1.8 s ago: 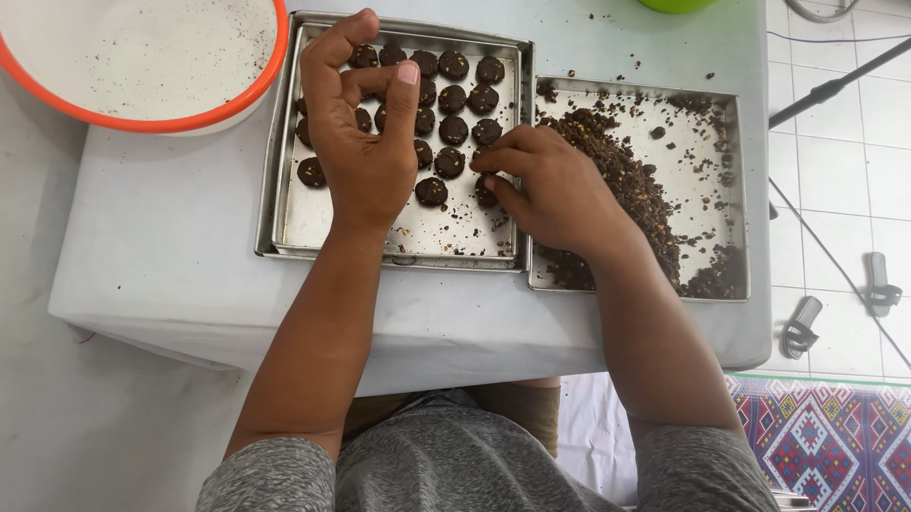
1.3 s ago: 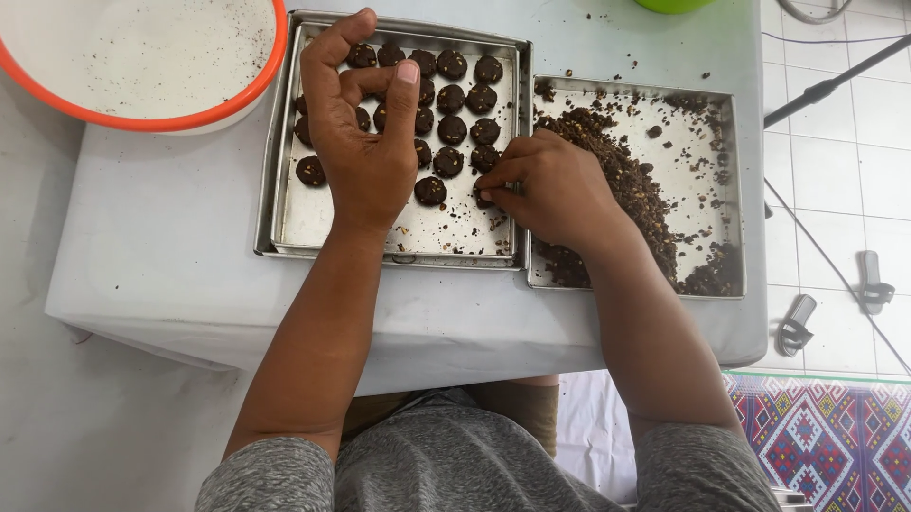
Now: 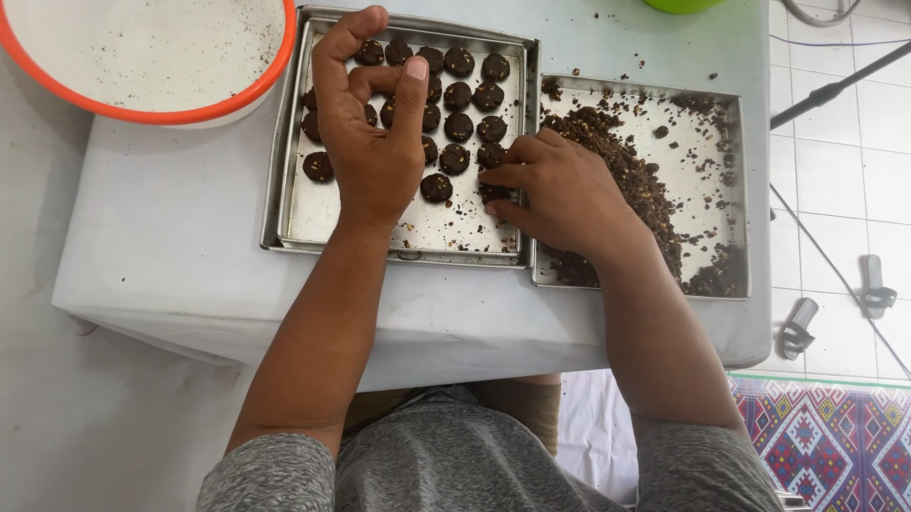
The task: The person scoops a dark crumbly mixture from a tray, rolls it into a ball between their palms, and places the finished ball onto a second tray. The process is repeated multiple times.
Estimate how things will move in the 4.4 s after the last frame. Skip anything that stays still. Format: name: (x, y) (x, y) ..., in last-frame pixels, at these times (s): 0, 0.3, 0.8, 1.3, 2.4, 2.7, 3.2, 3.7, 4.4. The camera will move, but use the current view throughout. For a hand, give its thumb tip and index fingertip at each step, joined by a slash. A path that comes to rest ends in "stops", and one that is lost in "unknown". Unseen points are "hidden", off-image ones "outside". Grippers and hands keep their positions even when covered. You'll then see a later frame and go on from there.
left hand: (417, 66)/(379, 26) (416, 67)/(379, 27) (420, 67)/(383, 27) (379, 63)/(356, 12) (502, 126)/(498, 84) (589, 164)/(598, 116) (587, 146)/(588, 107) (547, 113)/(552, 97) (545, 115)/(550, 102)
right hand: (487, 207)/(487, 177) (487, 193)/(485, 158) (502, 176)/(485, 161) (483, 205)/(484, 170) (565, 121)/(567, 109) (575, 112)/(572, 108) (650, 142)/(650, 137) (679, 239)/(674, 208) (702, 208)/(688, 198)

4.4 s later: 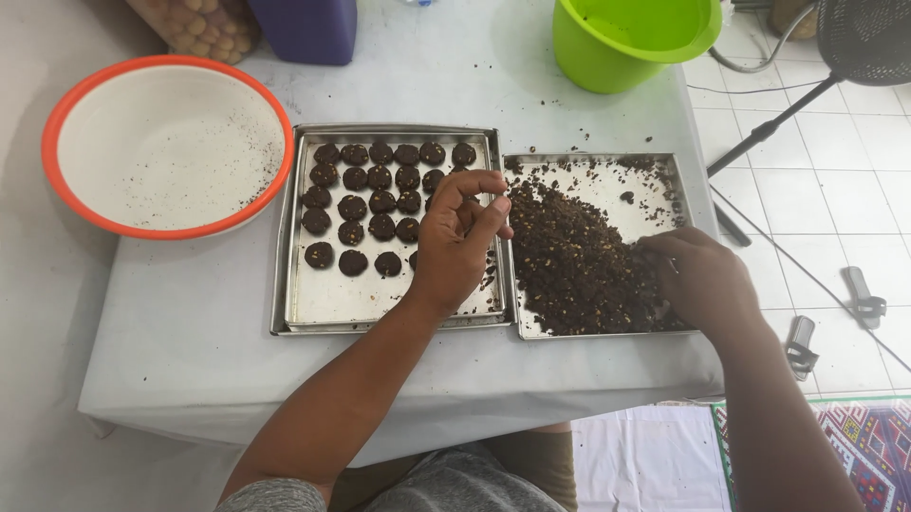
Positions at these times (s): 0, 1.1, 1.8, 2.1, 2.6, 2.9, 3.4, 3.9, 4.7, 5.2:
left hand: (501, 204)/(503, 194) (503, 209)/(507, 199) (510, 212)/(515, 203) (510, 210)/(514, 201) (512, 214)/(516, 207) (511, 213)/(513, 205) (540, 232)/(543, 229) (529, 228)/(532, 223) (528, 235)/(531, 230) (523, 229)/(526, 224)
right hand: (655, 256)/(644, 248) (662, 304)/(650, 261) (662, 274)/(636, 258) (656, 243)/(641, 231) (708, 135)/(681, 169) (694, 97)/(656, 162) (603, 213)/(606, 209) (622, 227)/(608, 233) (632, 251)/(620, 245) (707, 195)/(681, 189)

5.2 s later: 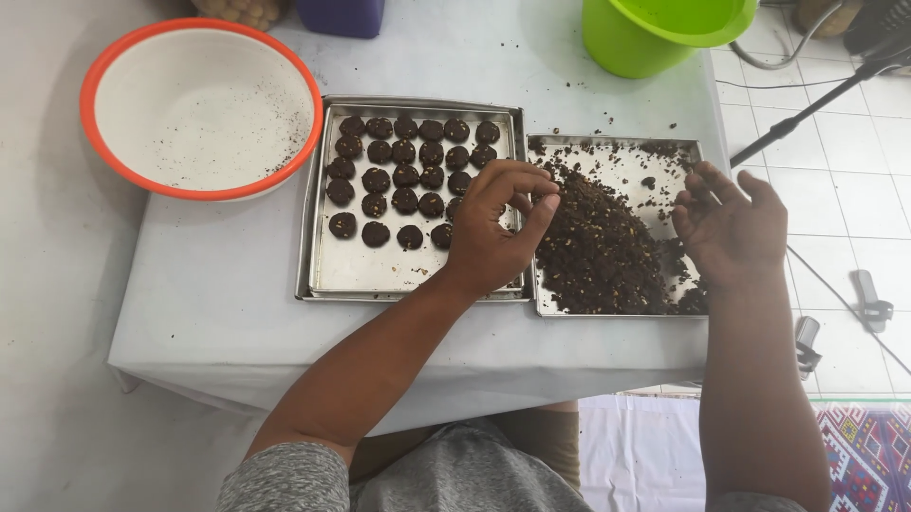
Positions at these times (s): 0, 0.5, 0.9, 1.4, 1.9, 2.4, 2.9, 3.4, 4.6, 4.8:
dark crumbly dough lump: hidden hidden hidden hidden hidden (719, 194) hidden hidden (570, 166) (575, 157)
left hand: (553, 200)/(557, 196) (555, 203)/(559, 198) (557, 205)/(561, 202) (559, 209)/(563, 205) (560, 211)/(563, 208) (554, 203)/(558, 198) (567, 180)/(569, 176) (543, 138)/(545, 135) (582, 184)/(567, 154) (576, 174)/(574, 136)
right hand: (734, 178)/(707, 171) (695, 193)/(692, 189) (666, 254)/(643, 239) (666, 281)/(660, 241) (684, 277)/(667, 261) (734, 182)/(718, 166) (790, 105)/(783, 137) (739, 112)/(712, 133) (579, 166)/(562, 144) (590, 153)/(579, 138)

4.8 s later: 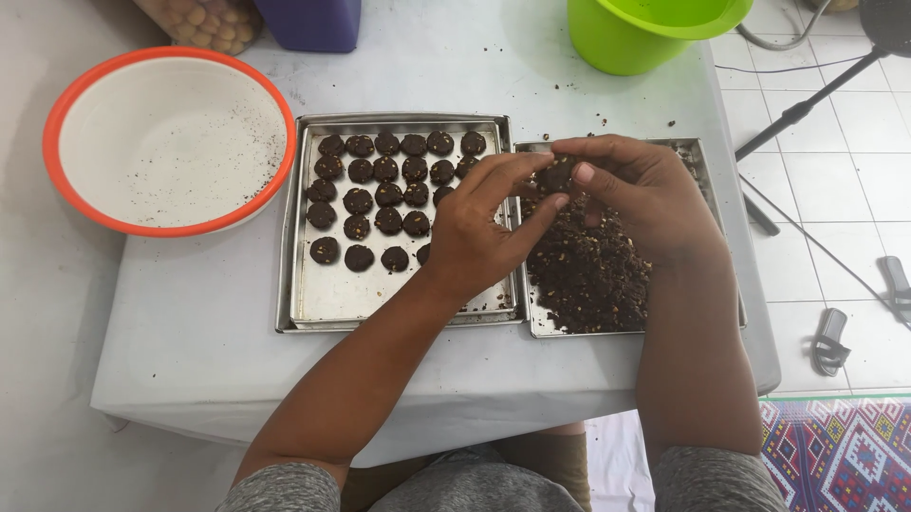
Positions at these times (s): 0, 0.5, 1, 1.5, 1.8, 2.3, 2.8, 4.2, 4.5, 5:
dark crumbly dough lump: (557, 175) (550, 185) (552, 197) (540, 181) (532, 171) (534, 166) (472, 180) hidden hidden (444, 182)
left hand: (557, 195)/(551, 156) (559, 199)/(552, 163) (563, 211)/(559, 186) (554, 193)/(550, 156) (545, 183)/(532, 158) (521, 156)/(518, 127) (435, 128)/(490, 135) (440, 139)/(471, 185) (380, 147)/(454, 177) (380, 138)/(432, 107)
right hand: (574, 169)/(562, 152) (561, 182)/(562, 164) (560, 198)/(565, 184) (625, 180)/(616, 171) (592, 160)/(591, 92) (524, 178)/(533, 141) (504, 198)/(473, 156) (701, 510)/(654, 452) (685, 184)/(639, 145) (494, 191)/(490, 123)

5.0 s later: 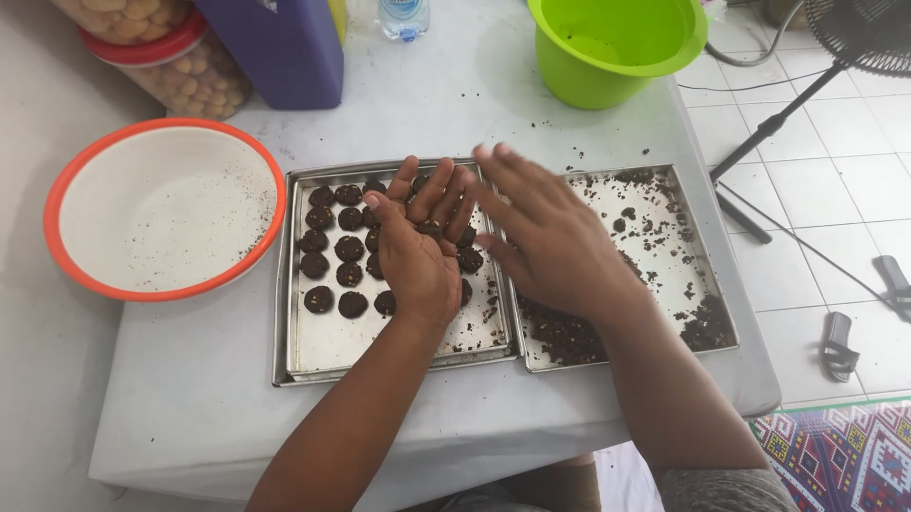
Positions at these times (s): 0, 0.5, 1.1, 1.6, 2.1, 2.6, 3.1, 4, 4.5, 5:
dark crumbly dough lump: (430, 230) (436, 232) (444, 234) (419, 234) hidden hidden hidden hidden (415, 269) (408, 263)
left hand: (365, 196)/(414, 161) (389, 185)/(435, 168) (416, 186)/(435, 166) (379, 187)/(425, 165) (404, 187)/(442, 167) (405, 191)/(416, 159) (389, 189)/(444, 158) (377, 193)/(437, 171) (338, 204)/(409, 164) (309, 205)/(388, 151)
right hand: (477, 239)/(468, 177) (443, 284)/(428, 227) (506, 227)/(472, 201) (444, 296)/(423, 235) (447, 308)/(431, 266) (454, 279)/(433, 250) (444, 301)/(424, 243) (439, 302)/(419, 244) (439, 357)/(408, 305) (439, 329)/(412, 270)

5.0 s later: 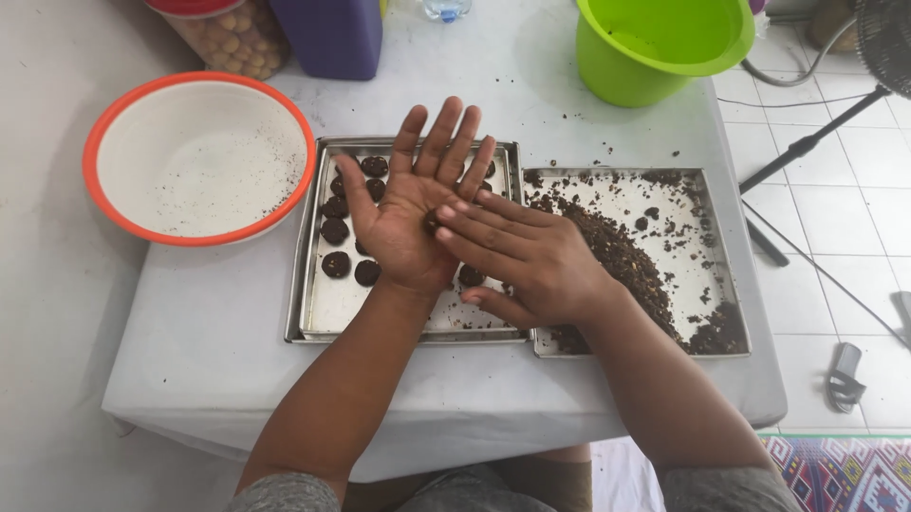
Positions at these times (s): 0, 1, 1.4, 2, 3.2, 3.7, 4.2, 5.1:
dark crumbly dough lump: (436, 222) (456, 212) (464, 209) hidden (442, 217) hidden hidden (471, 208)
left hand: (344, 155)/(428, 108) (397, 143)/(454, 128) (406, 146)/(466, 127) (394, 147)/(450, 148) (397, 164)/(442, 181) (371, 188)/(439, 151) (407, 174)/(502, 138) (359, 173)/(432, 99)
right hand: (459, 290)/(439, 229) (475, 249)/(448, 204) (487, 285)/(443, 243) (468, 271)/(443, 226) outside (448, 298)/(425, 213) (473, 277)/(460, 191) (493, 254)/(476, 194)

